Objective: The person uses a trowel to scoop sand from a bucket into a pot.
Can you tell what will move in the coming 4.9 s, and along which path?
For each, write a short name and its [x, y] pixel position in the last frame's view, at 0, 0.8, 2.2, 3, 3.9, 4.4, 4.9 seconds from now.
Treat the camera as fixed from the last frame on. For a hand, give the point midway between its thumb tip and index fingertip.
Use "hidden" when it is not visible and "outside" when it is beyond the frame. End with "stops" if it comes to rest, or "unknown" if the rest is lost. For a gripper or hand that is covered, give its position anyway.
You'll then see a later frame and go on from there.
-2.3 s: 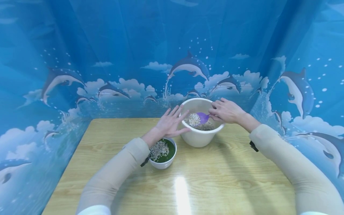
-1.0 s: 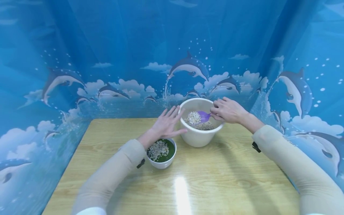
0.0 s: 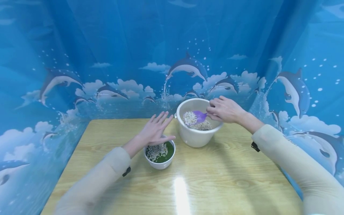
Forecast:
purple plastic trowel: [199, 116] [195, 120] [182, 132] [177, 137] [173, 140] stops
left hand: [173, 126] [164, 135] [156, 147] stops
right hand: [209, 115] [204, 117] [191, 128] [186, 132] [181, 134] stops

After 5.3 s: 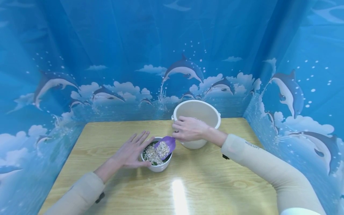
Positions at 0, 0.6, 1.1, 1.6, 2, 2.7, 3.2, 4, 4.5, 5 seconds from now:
purple plastic trowel: [168, 144] [170, 143] [171, 140] [172, 139] [172, 137] [172, 134] [176, 131] [186, 124] [193, 120] [199, 116]
right hand: [176, 137] [177, 136] [179, 133] [179, 131] [181, 129] [181, 126] [186, 124] [198, 118] [207, 116] [211, 113]

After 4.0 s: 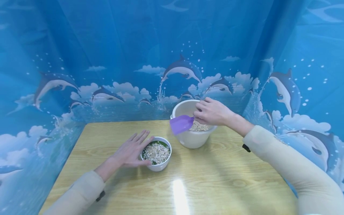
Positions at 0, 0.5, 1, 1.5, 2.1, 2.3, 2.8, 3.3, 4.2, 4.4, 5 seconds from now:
purple plastic trowel: [184, 123] [192, 119] [198, 116] [200, 114] [199, 115] [200, 116] [201, 117] [202, 118] [200, 121] [199, 121] [195, 122]
left hand: [152, 148] [157, 142] [167, 135] [175, 130] [178, 127] [180, 126] stops
right hand: [197, 118] [205, 115] [209, 113] [211, 112] [209, 113] [208, 113] [208, 113] [208, 112] [206, 116] [205, 117] [200, 119]

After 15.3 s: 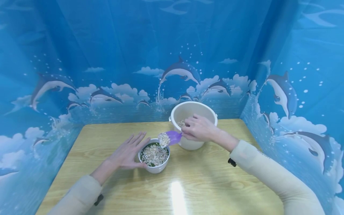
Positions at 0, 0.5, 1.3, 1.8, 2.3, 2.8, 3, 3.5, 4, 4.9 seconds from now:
purple plastic trowel: [173, 138] [169, 140] [165, 141] [164, 142] [163, 142] [161, 143] [160, 144] [156, 145] [154, 146] [159, 149]
right hand: [183, 135] [179, 136] [174, 137] [172, 138] [170, 138] [168, 139] [166, 140] [162, 141] [162, 141] [166, 141]

